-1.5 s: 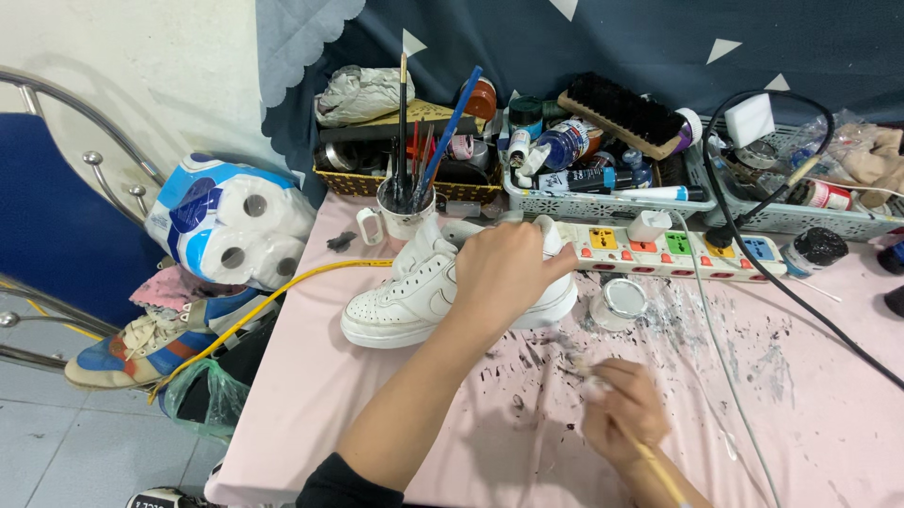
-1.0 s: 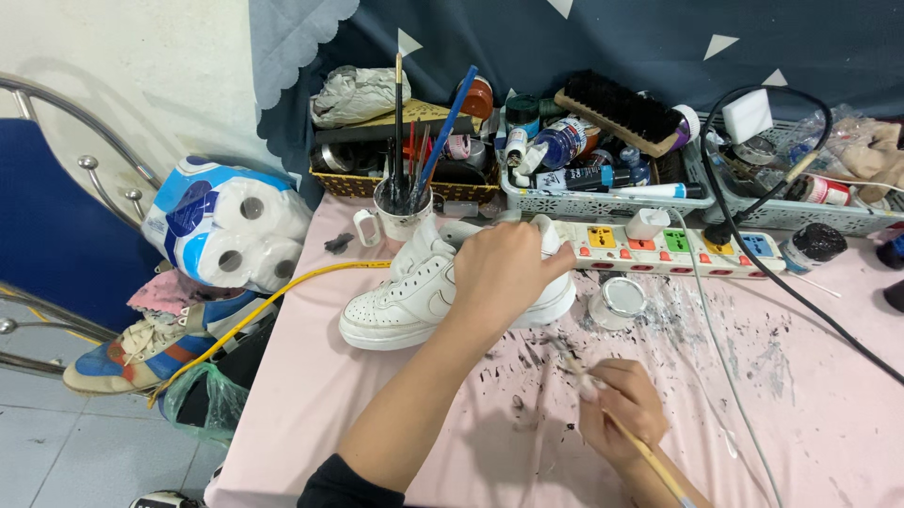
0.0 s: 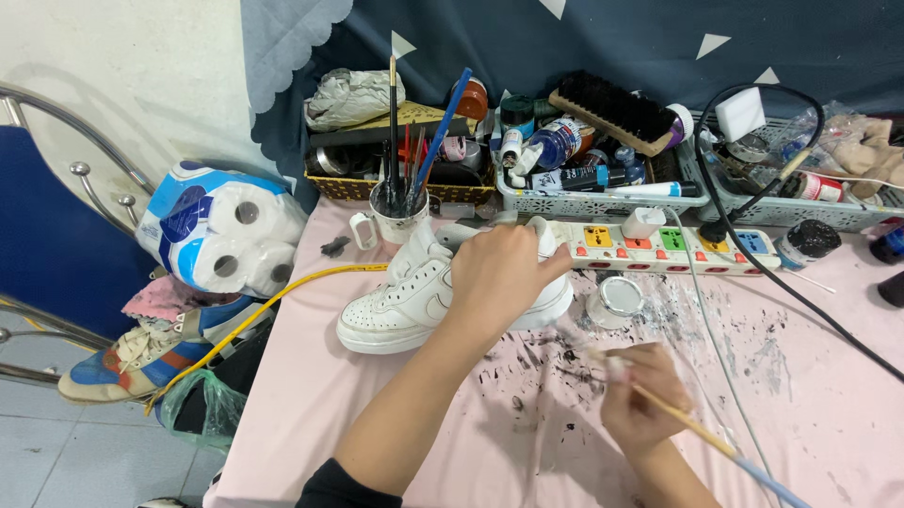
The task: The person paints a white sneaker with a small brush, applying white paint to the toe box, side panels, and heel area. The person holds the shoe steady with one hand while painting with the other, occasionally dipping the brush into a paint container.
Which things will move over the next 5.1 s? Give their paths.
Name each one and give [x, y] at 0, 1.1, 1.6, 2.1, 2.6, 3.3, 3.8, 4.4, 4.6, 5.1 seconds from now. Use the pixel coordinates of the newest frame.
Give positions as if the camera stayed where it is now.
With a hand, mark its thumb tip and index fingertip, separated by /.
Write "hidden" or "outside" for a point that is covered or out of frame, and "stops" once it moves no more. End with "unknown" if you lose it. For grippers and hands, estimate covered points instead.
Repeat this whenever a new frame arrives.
white sneaker: [445, 291] [446, 291] [445, 293] [444, 291] [444, 290] [459, 287] [489, 276] [483, 281] [475, 284] [468, 290]
wooden paintbrush with blue-gray end: [684, 418] [616, 447] [665, 428] [732, 403] [672, 431] [720, 411] [746, 435] [705, 457] [626, 452] [640, 452]
left hand: [575, 257]/[523, 264] [576, 265]/[527, 272] [573, 268]/[522, 276] [568, 260]/[516, 266] [569, 259]/[512, 267] [578, 268]/[529, 265] [594, 284]/[545, 273] [597, 272]/[542, 274] [595, 266]/[542, 275] [588, 259]/[535, 273]
right hand: [614, 365]/[632, 371] [572, 386]/[590, 390] [619, 363]/[629, 372] [674, 355]/[693, 358] [619, 378]/[630, 378] [640, 368]/[657, 369] [668, 387]/[695, 387] [654, 401]/[676, 408] [574, 401]/[597, 405] [589, 394]/[603, 403]

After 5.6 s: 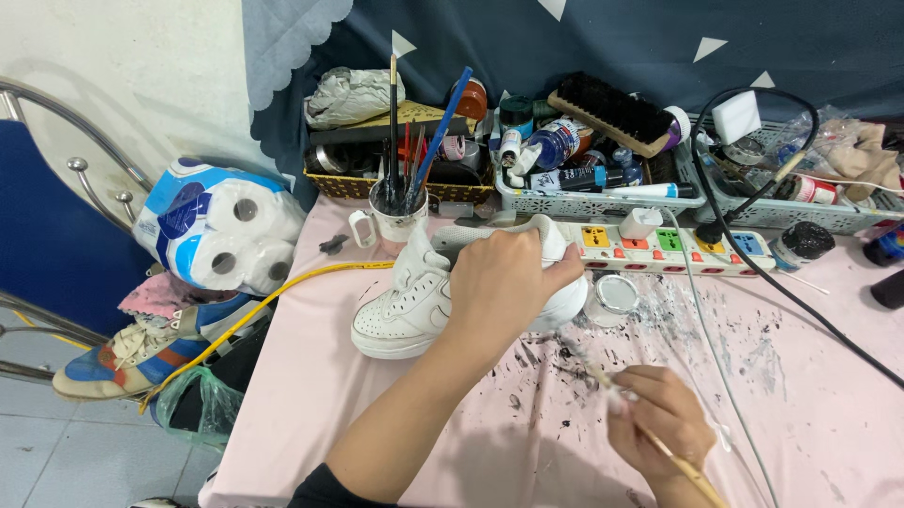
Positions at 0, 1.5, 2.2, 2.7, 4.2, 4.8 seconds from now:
white sneaker: [463, 292] [464, 290] [464, 291] [484, 288] [555, 265] [554, 262]
wooden paintbrush with blue-gray end: [654, 440] [580, 443] [592, 438] [650, 440] [740, 485] [749, 450]
left hand: [582, 253]/[533, 263] [579, 249]/[534, 255] [577, 252]/[529, 263] [591, 264]/[546, 271] [596, 321]/[584, 291] [599, 313]/[582, 286]
right hand: [610, 386]/[636, 394] [515, 377]/[537, 382] [531, 375]/[557, 383] [598, 394]/[613, 400] [681, 424]/[699, 436] [716, 427]/[742, 444]

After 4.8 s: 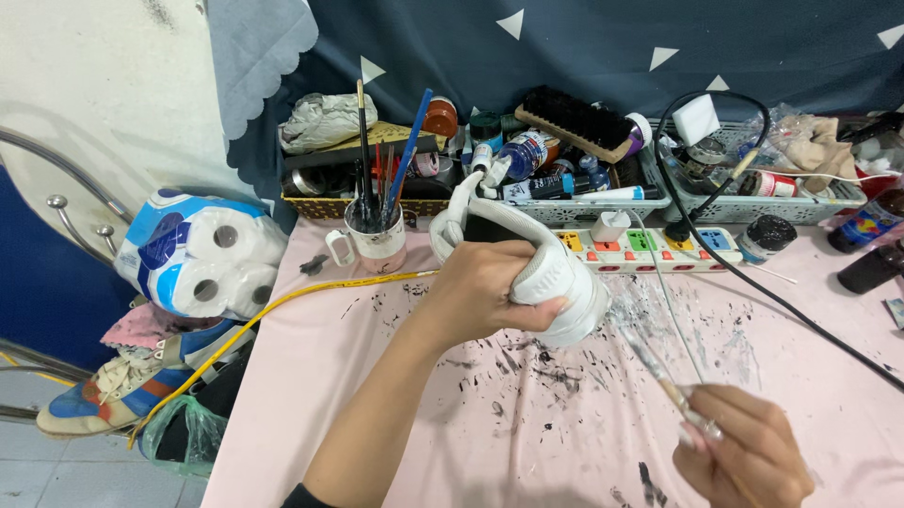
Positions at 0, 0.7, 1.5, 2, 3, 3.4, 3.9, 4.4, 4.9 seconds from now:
white sneaker: [517, 262] [512, 258] [521, 265] [520, 268] [502, 275] [492, 277] [486, 280] [470, 301] [472, 296]
wooden paintbrush with blue-gray end: [710, 430] [746, 403] [726, 425] [667, 447] [637, 451] [715, 449] [678, 443] [654, 447] [635, 411]
left hand: [561, 307]/[545, 283] [560, 297]/[538, 278] [555, 302]/[543, 281] [565, 297]/[547, 279] [576, 276]/[541, 273] [564, 265]/[540, 270] [563, 259]/[538, 265] [558, 241]/[518, 254] [562, 249]/[521, 249]
right hand: [679, 411]/[705, 425] [689, 348]/[718, 357] [678, 378]/[704, 387] [615, 403]/[653, 413] [587, 423]/[603, 412] [654, 399]/[694, 408] [613, 387]/[643, 393] [610, 408]/[630, 415] [565, 373]/[584, 371]

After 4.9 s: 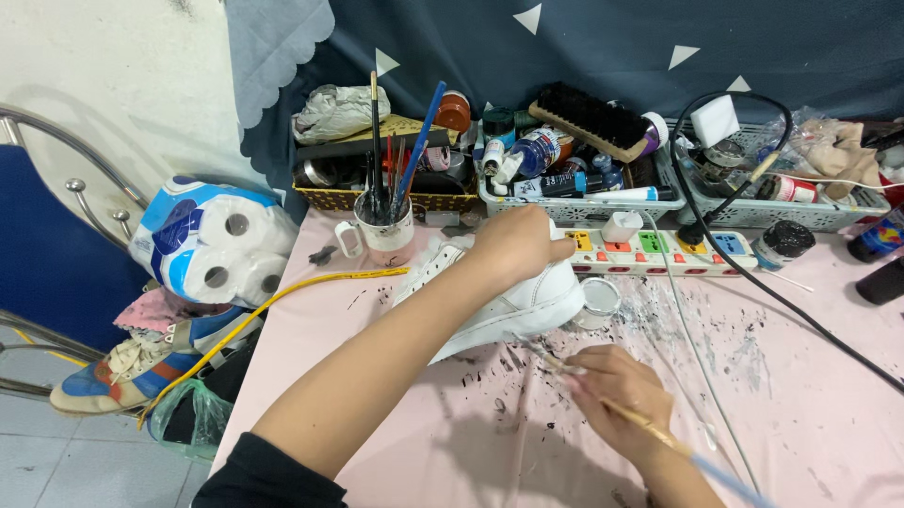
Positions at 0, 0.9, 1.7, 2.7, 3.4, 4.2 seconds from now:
white sneaker: [477, 296] [478, 294] [481, 297] [493, 297] [513, 293] [522, 293]
wooden paintbrush with blue-gray end: [638, 421] [616, 438] [648, 441] [690, 453] [728, 454] [657, 473]
left hand: [569, 252]/[528, 251] [580, 254]/[542, 255] [586, 257]/[549, 256] [606, 283]/[548, 285] [610, 299]/[557, 292] [616, 309]/[570, 296]
right hand: [568, 379]/[587, 378] [557, 389]/[577, 390] [580, 388]/[586, 395] [613, 407]/[636, 405] [651, 417]/[672, 418] [604, 424]/[630, 426]

